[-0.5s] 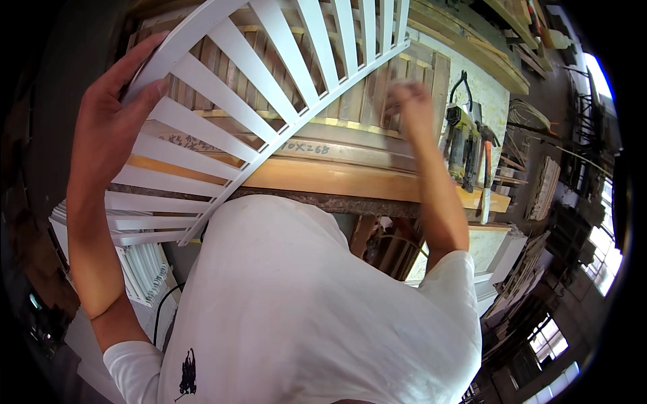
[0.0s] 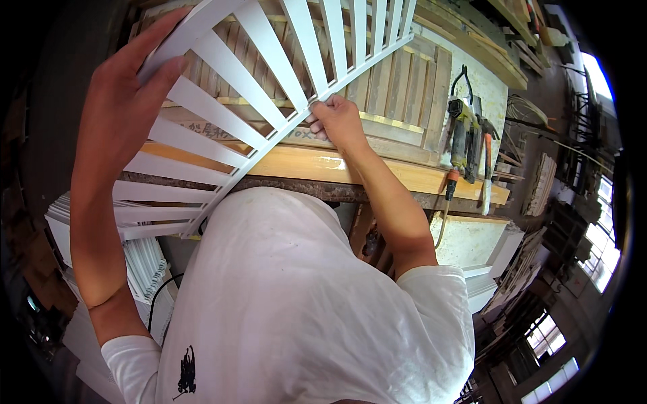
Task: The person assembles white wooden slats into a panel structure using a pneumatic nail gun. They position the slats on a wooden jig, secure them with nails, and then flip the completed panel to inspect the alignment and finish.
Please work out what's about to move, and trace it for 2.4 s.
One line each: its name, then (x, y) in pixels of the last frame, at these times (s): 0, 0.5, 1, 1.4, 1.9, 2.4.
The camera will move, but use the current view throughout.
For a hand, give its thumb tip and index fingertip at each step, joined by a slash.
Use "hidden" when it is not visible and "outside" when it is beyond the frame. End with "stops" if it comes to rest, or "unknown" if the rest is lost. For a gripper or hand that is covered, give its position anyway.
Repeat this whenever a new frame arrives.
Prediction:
white slatted wooden panel: (241, 93) (235, 87) (139, 186) (64, 246) (98, 249) (109, 245)
left hand: (179, 60)/(187, 14) (196, 62)/(189, 21) (45, 199)/(31, 202) (113, 280)/(107, 277) (132, 269)/(130, 272) (135, 256)/(137, 260)
right hand: (311, 106)/(316, 110) (331, 113)/(331, 112) (379, 94)/(393, 69) (94, 202)/(100, 192) (117, 216)/(119, 202) (124, 210)/(111, 196)

